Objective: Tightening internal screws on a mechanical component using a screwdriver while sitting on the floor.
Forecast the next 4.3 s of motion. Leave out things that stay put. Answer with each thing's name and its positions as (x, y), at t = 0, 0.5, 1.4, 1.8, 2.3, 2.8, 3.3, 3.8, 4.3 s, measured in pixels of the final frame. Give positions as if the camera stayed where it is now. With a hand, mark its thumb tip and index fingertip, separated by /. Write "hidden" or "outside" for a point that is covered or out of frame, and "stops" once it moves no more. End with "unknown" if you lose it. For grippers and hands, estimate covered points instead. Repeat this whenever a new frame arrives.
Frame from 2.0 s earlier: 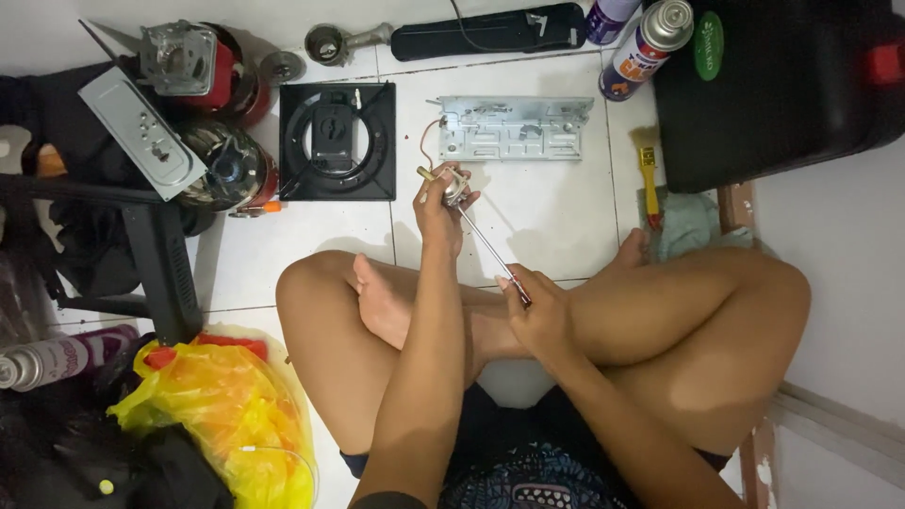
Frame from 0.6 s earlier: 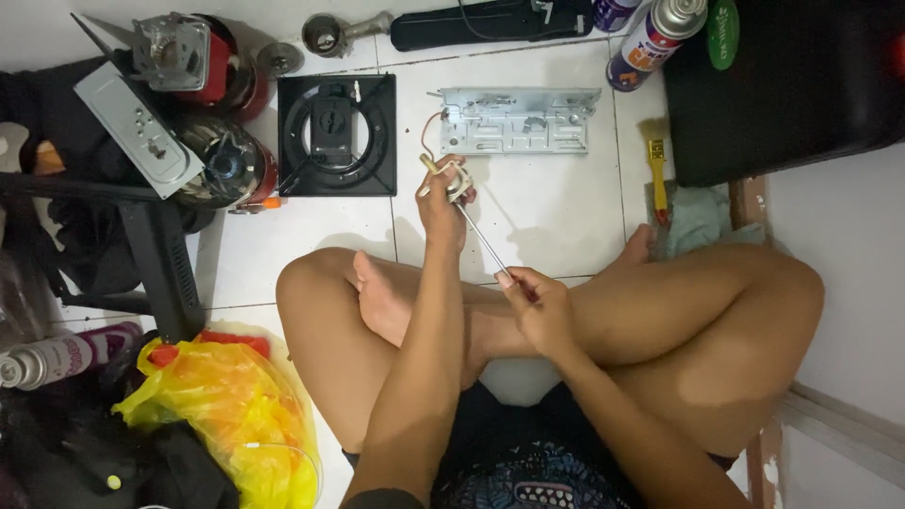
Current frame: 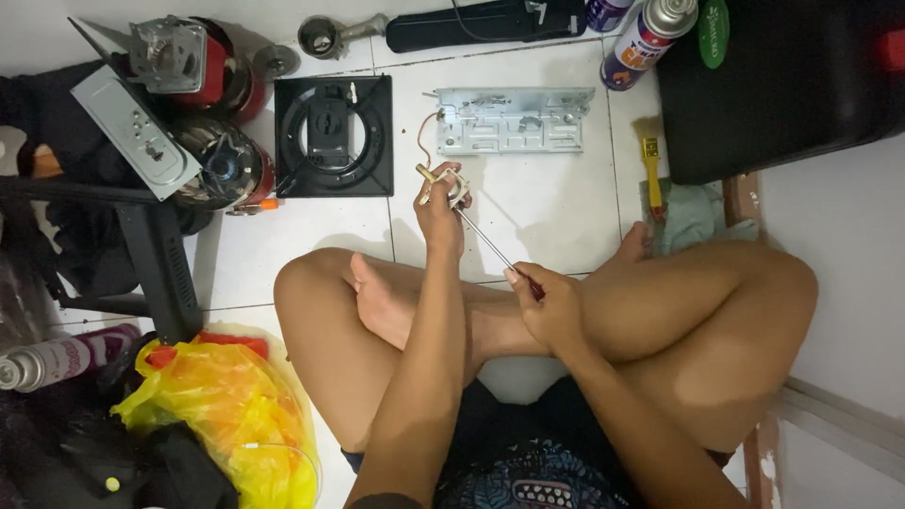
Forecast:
right hand: (512, 279)/(508, 274) (506, 279)/(504, 282) (504, 278)/(498, 290) (505, 278)/(497, 291) (510, 276)/(498, 287) stops

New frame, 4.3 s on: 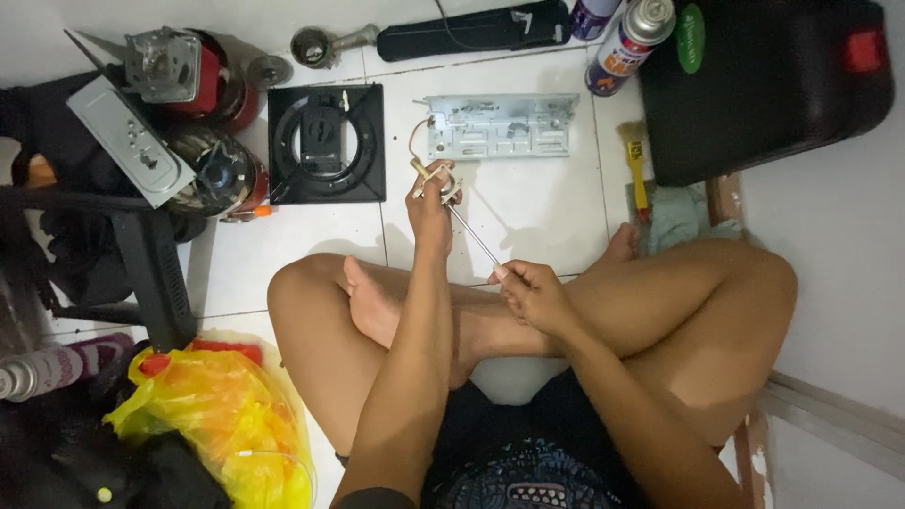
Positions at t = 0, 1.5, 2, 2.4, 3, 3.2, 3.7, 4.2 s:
red-handled screwdriver: (489, 256) (547, 167) (547, 163) (547, 160) (545, 159) (544, 156) (526, 182) (525, 182)
metal gas valve assembly: (443, 184) (471, 191) (473, 191) (473, 192) (472, 192) (474, 189) (464, 197) (468, 196)
left hand: (445, 171)/(450, 162) (461, 170)/(458, 163) (463, 172)/(459, 167) (465, 172)/(463, 168) (464, 170)/(464, 167) (465, 170)/(465, 167) (450, 171)/(459, 168) (457, 169)/(469, 163)
right hand: (502, 270)/(492, 283) (555, 184)/(553, 183) (554, 179)/(550, 176) (556, 178)/(553, 175) (550, 171)/(547, 170) (551, 173)/(547, 171) (538, 204)/(532, 191) (540, 204)/(534, 191)

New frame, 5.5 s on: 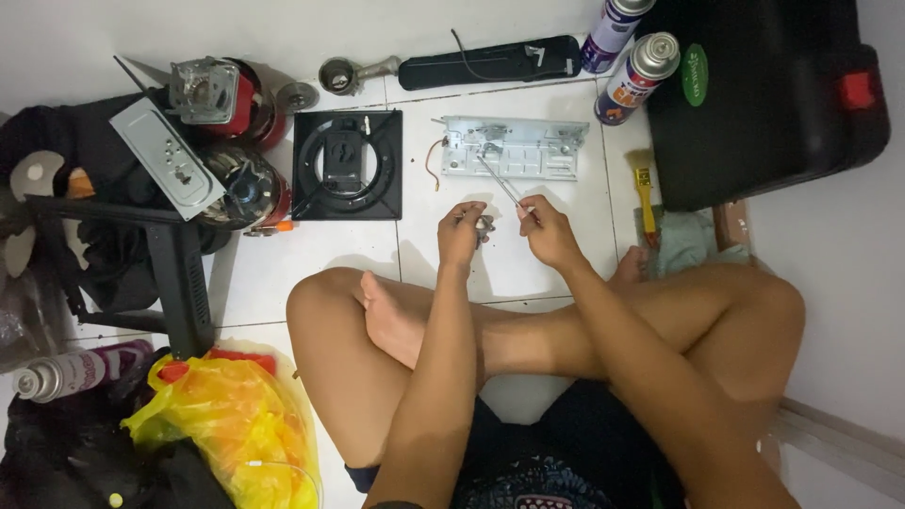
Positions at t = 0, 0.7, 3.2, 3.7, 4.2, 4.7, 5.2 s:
red-handled screwdriver: (515, 197) (512, 193) (541, 236) stops
metal gas valve assembly: (481, 225) (483, 226) (477, 220) (486, 216) (453, 205) (440, 203) (447, 197)
small gray metal plate: (491, 153) (491, 153) (491, 153) (491, 153) (491, 153) (484, 169) (503, 173)
left hand: (481, 208)/(484, 207) (482, 208)/(487, 209) (465, 228)/(470, 198) (468, 216)/(475, 197) (444, 195)/(446, 185) (424, 184)/(429, 181) (431, 180)/(437, 178)

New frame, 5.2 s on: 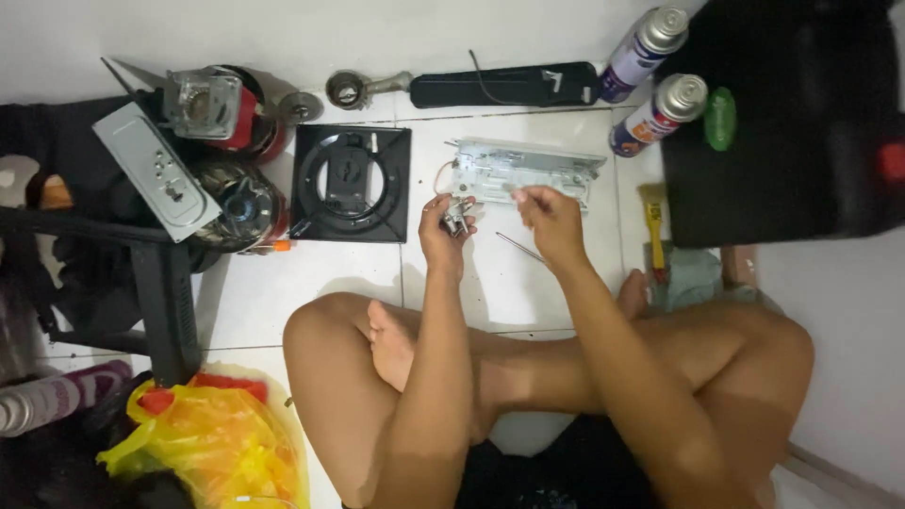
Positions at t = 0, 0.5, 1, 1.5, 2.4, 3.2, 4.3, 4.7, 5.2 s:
metal gas valve assembly: (457, 218) (513, 247) (507, 241) (505, 241) (496, 238) (516, 244) (519, 241) (514, 243) (518, 252)
small gray metal plate: (518, 195) (537, 245) (538, 254) (536, 256) (564, 261) (537, 256) (531, 262) stops
left hand: (441, 200)/(447, 196) (512, 232)/(509, 225) (515, 241)/(501, 221) (525, 253)/(507, 224) (502, 237)/(495, 218) (534, 256)/(516, 226) (534, 263)/(515, 218) (530, 259)/(517, 227) (528, 262)/(521, 232)
right hand: (517, 195)/(516, 198) (544, 251)/(539, 252) (547, 256)/(542, 258) (545, 248)/(542, 245) (560, 251)/(560, 246) (544, 249)/(537, 251) (538, 263)/(542, 253) (531, 269)/(532, 262) (535, 266)/(533, 263)

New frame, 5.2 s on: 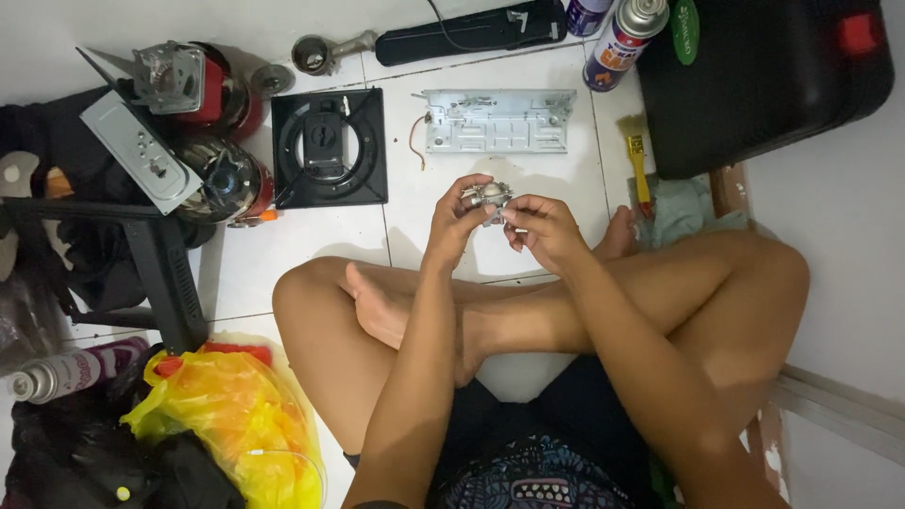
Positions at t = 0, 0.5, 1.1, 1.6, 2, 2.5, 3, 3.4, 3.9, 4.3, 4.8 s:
red-handled screwdriver: (517, 201) (517, 201) (517, 201) (517, 201) (517, 201) (517, 201) (528, 208) (533, 189) (570, 131) stops
metal gas valve assembly: (488, 199) (488, 199) (487, 198) (486, 196) (474, 197) (439, 175) (428, 178) (413, 177) (419, 182) (437, 183) (444, 181)
left hand: (495, 207)/(489, 178) (493, 213)/(487, 176) (490, 207)/(485, 177) (496, 207)/(484, 178) (489, 199)/(472, 183) (452, 172)/(434, 162) (440, 172)/(421, 165) (422, 170)/(402, 165) (426, 172)/(406, 169) (446, 175)/(427, 171) (451, 176)/(433, 172)
right hand: (507, 213)/(505, 211) (507, 212)/(504, 209) (508, 209)/(505, 213) (509, 207)/(505, 213) (532, 169)/(529, 171) (527, 170)/(528, 168) (553, 222)/(557, 218) (558, 198)/(564, 185) (582, 137)/(595, 135) (581, 137)/(593, 134) (589, 138)/(602, 135)

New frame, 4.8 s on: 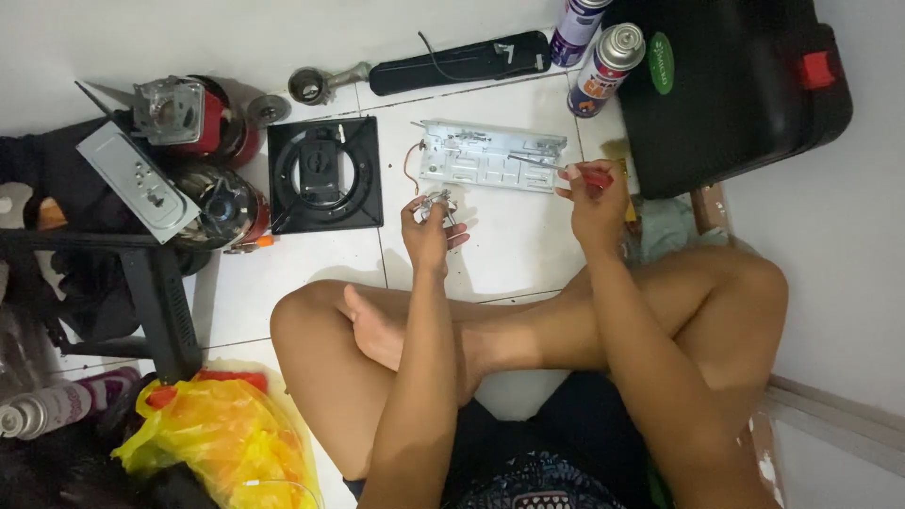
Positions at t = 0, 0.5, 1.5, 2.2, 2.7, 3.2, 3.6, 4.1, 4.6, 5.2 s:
red-handled screwdriver: (560, 168) (540, 198) (519, 219) (518, 216) (519, 215) (516, 214) (514, 217) (492, 264) (493, 264) (499, 258)
right hand: (573, 167)/(584, 163) (578, 187)/(586, 187) (551, 199)/(554, 197) (555, 196)/(557, 193) (554, 195)/(557, 193) (549, 198)/(554, 193) (544, 204)/(551, 198) (494, 281)/(502, 264) (491, 282)/(504, 262) (494, 273)/(506, 255)

